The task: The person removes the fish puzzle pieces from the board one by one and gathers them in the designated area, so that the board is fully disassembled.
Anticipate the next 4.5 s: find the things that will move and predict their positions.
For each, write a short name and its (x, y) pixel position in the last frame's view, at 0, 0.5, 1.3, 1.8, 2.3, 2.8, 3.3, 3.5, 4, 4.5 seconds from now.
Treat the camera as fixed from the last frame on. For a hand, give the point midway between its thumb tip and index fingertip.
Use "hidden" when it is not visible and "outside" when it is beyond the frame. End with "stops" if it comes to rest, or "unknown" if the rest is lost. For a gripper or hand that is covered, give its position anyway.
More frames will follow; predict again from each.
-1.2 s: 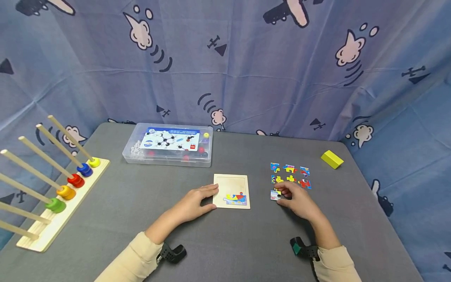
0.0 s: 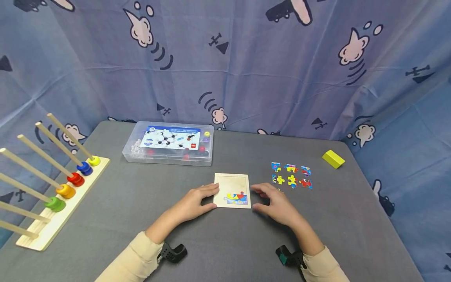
yellow and blue edge puzzle piece: (232, 198) (231, 199) (231, 199) (239, 197) (272, 194) (294, 196) stops
right hand: (259, 196) (238, 197) (238, 200) (246, 197) (279, 194) (301, 195) (301, 198) (301, 197) (287, 191) (254, 195)

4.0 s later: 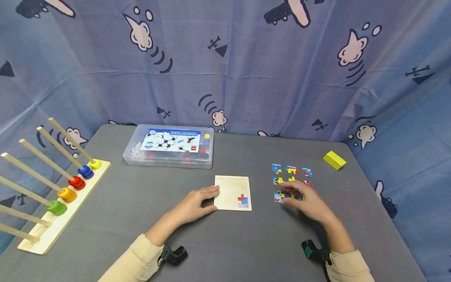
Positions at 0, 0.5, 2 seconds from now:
red and blue corner puzzle piece: (243, 201) (243, 201) (273, 195)
right hand: (287, 193) (255, 197) (281, 193)

